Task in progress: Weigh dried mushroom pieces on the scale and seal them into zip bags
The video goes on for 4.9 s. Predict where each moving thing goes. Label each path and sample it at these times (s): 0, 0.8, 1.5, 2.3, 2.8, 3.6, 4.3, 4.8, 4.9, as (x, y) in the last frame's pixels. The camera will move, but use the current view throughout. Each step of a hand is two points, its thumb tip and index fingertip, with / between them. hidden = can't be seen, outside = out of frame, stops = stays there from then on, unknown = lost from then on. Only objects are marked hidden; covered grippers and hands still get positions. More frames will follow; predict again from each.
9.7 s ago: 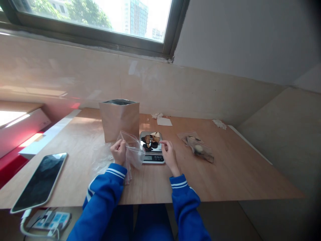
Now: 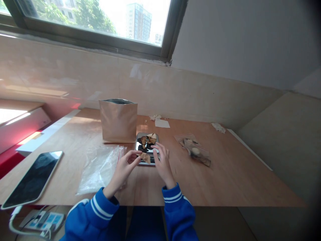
brown dried mushroom piece: (145, 158) (135, 147) (143, 146) stops
dark dried mushroom piece: (142, 148) (144, 149) (171, 151) (172, 151) (172, 152) (166, 145) (169, 145) (166, 147) (167, 147)
left hand: (142, 157)/(142, 153) (131, 148)/(131, 144) (141, 146)/(139, 145) (119, 160)/(117, 156) (119, 161)/(119, 158) (119, 161)/(119, 159) (121, 160)/(119, 159) (150, 135)/(147, 133) (156, 137)/(152, 134)
right hand: (154, 150)/(150, 147) (142, 150)/(142, 145) (171, 152)/(172, 150) (173, 154)/(172, 150) (174, 153)/(174, 151) (170, 150)/(170, 149) stops

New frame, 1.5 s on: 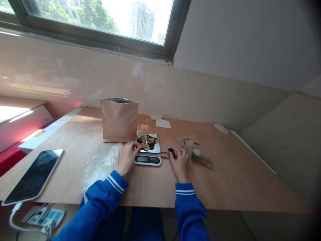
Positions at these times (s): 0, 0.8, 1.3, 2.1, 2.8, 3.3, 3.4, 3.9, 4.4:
dark dried mushroom piece: (172, 152) (173, 152) (172, 152) (167, 146) (169, 145) (167, 147) (167, 147) (176, 145) (160, 147)
pale wedge-shaped mushroom piece: (152, 137) (152, 137) (152, 137) (152, 137) (152, 137) (152, 137) (156, 137) (159, 153) (164, 173)
left hand: (141, 146)/(140, 145) (119, 160)/(117, 156) (119, 160)/(119, 158) (119, 160)/(119, 158) (121, 160)/(120, 159) (151, 135)/(148, 132) (157, 137)/(152, 134) (174, 144)/(175, 142) (162, 181)/(167, 181)
right hand: (172, 152)/(173, 150) (173, 154)/(173, 151) (175, 154)/(174, 152) (171, 150)/(171, 150) (175, 149)/(174, 149) (172, 150)/(171, 150) (172, 149)/(171, 150) (181, 150)/(181, 149) (166, 149)/(165, 150)

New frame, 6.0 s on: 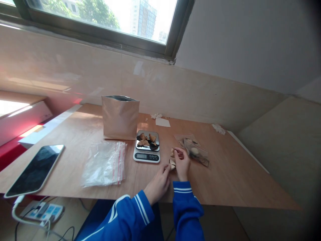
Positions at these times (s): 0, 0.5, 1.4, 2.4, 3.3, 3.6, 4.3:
dark dried mushroom piece: (153, 147) (153, 147) (153, 147) (153, 147) (153, 147) (154, 147) (143, 138)
pale wedge-shaped mushroom piece: (172, 165) hidden hidden (183, 162) stops
small tan mushroom piece: (173, 153) (156, 138) (156, 141) (156, 141) hidden hidden hidden
left hand: (168, 177)/(174, 165) (157, 181)/(164, 178) (117, 160)/(113, 160) (119, 145)/(122, 139) (124, 138)/(125, 134) (127, 138)/(129, 135) (129, 140)/(132, 136)
right hand: (176, 150)/(175, 149) (156, 135)/(158, 135) (176, 154)/(173, 154) (145, 151)/(146, 159) (149, 149)/(151, 139) (151, 146)/(152, 142) (138, 137)/(141, 136)

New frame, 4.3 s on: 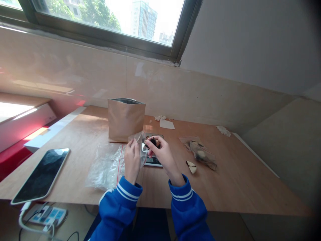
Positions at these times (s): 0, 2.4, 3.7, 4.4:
left hand: (136, 144)/(138, 139) (128, 147)/(130, 139) (125, 148)/(127, 139) (126, 148)/(127, 140)
right hand: (147, 141)/(148, 141) (151, 135)/(149, 133) (150, 144)/(147, 141) (150, 136)/(151, 134)

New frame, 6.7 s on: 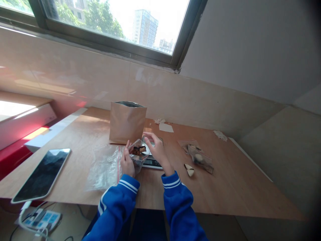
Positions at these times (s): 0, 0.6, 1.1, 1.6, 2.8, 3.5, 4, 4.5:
clear zip bag: (138, 155) (138, 155) (140, 154) (135, 155) (154, 164) (152, 167) stops
heap of dried mushroom pieces: (139, 150) (139, 150) (140, 153) (135, 157) (154, 166) (152, 168) stops
left hand: (126, 149)/(128, 142) (124, 149)/(126, 141) (135, 152)/(134, 142) (118, 151)/(120, 141) (144, 157)/(145, 154) (140, 155)/(141, 156) (138, 155)/(138, 157) (138, 157)/(139, 157)
right hand: (146, 138)/(143, 134) (151, 149)/(150, 146) (144, 154)/(142, 145) (138, 172)/(148, 148) (164, 159)/(157, 153) (170, 161)/(167, 160) stops

